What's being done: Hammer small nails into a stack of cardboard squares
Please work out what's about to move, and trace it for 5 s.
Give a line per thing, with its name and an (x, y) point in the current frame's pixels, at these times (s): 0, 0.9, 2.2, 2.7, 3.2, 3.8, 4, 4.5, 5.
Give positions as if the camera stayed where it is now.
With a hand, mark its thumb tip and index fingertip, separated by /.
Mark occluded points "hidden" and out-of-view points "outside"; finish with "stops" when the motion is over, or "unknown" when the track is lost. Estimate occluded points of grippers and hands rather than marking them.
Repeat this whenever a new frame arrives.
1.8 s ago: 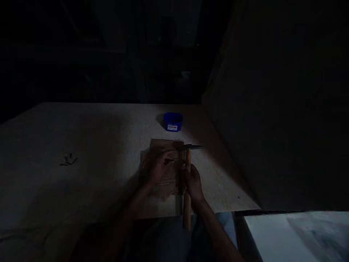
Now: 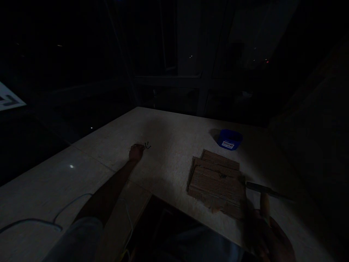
wooden-handled hammer: (266, 220) (268, 231) (264, 226) (259, 222) (264, 225) (256, 220) (256, 221) (258, 218) (245, 203)
small dark nail: (147, 150) (209, 169) (223, 172) (222, 171) (222, 171) (221, 172) (221, 172) (221, 172) (218, 171)
right hand: (256, 213)/(253, 217) (260, 211)/(260, 219) (257, 208)/(255, 213) (248, 207)/(246, 209) (254, 212)/(254, 211) (248, 205)/(246, 206) (246, 205)/(245, 206) (250, 201)/(244, 204) (235, 190)/(229, 192)

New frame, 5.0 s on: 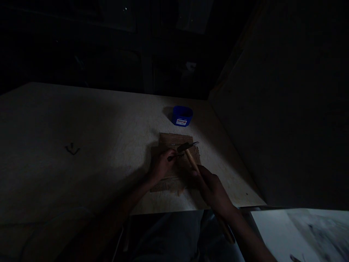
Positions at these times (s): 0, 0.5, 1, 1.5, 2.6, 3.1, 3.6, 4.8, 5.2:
wooden-handled hammer: (202, 180) (201, 180) (204, 178) (210, 173) (217, 175) (214, 176) (213, 176) (210, 175) (208, 175)
small dark nail: (77, 151) (77, 151) (77, 151) (77, 151) hidden (71, 154) (110, 141) (176, 154) (177, 155)
left hand: (175, 158)/(177, 155) (175, 158)/(175, 153) (176, 157)/(176, 154) (177, 157)/(175, 155) (84, 153)/(81, 145) (74, 153)/(73, 155) (111, 144)/(112, 137) (175, 156)/(177, 155) (175, 157)/(178, 155)
right hand: (193, 172)/(188, 174) (192, 171)/(190, 178) (197, 168)/(192, 172) (205, 161)/(200, 163) (213, 164)/(212, 162) (210, 164)/(210, 168) (209, 163)/(207, 165) (205, 162)/(203, 163) (202, 162)/(201, 166)

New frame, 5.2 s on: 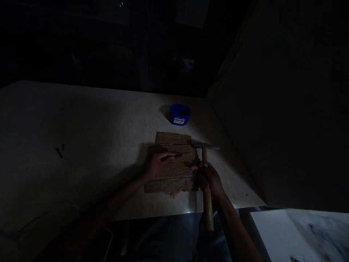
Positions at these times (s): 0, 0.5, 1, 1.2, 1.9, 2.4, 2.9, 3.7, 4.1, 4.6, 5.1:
wooden-handled hammer: (206, 177) (206, 177) (206, 177) (206, 177) (202, 182) (199, 181) (199, 184) (202, 179) (220, 183) (228, 186) (229, 183)
left hand: (172, 157)/(175, 155) (172, 157)/(176, 155) (172, 157)/(175, 153) (173, 158)/(174, 152) (172, 158)/(173, 155) (173, 159)/(173, 155) (173, 158)/(173, 155) (172, 157)/(172, 154) (173, 159)/(174, 149) (117, 149)/(115, 141) (62, 157)/(63, 157)
right hand: (200, 163)/(200, 167) (199, 163)/(199, 167) (200, 163)/(198, 167) (199, 164)/(198, 168) (192, 175)/(187, 174) (188, 176)/(184, 175) (188, 175)/(184, 176) (193, 170)/(192, 176) (214, 170)/(212, 173) (222, 175)/(225, 185) (222, 177)/(225, 185)

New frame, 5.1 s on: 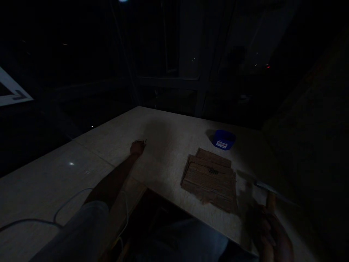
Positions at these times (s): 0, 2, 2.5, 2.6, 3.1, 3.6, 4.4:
wooden-handled hammer: (270, 222) hidden (266, 228) (265, 226) (259, 218) (254, 215) (253, 215)
small dark nail: (143, 143) (143, 151) (196, 158) (202, 162) (210, 167) stops
left hand: (145, 145)/(144, 145) (144, 153)/(144, 155) (195, 158)/(196, 158) (202, 163)/(202, 162) (208, 167)/(211, 168) (207, 169)/(211, 170) (207, 170)/(210, 166)

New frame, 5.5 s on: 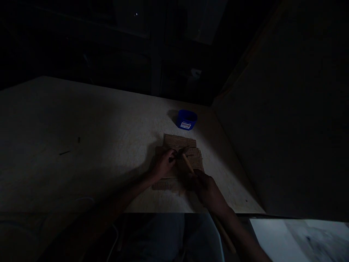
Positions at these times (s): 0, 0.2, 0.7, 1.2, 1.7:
wooden-handled hammer: (198, 183) (201, 181) (200, 182) (221, 177) (224, 179)
left hand: (174, 160)/(178, 155) (175, 160)/(178, 156) (175, 159)/(178, 155) (176, 160)/(177, 155) (155, 154)/(155, 145)
right hand: (189, 174)/(187, 180) (191, 172)/(187, 176) (191, 173)/(189, 179) (218, 164)/(213, 165) (218, 166)/(215, 167)

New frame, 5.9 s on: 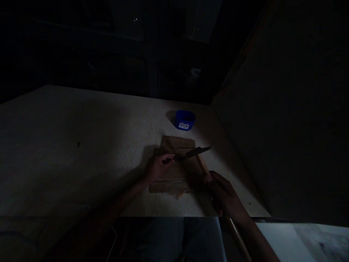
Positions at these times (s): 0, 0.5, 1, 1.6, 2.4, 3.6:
wooden-handled hammer: (213, 186) (200, 185) (198, 186) (192, 186) (206, 182) (211, 184)
right hand: (205, 175)/(201, 181) (192, 177)/(185, 177) (189, 176)/(182, 175) (185, 176)/(179, 177) (203, 169)/(201, 180) (208, 170)/(201, 171)

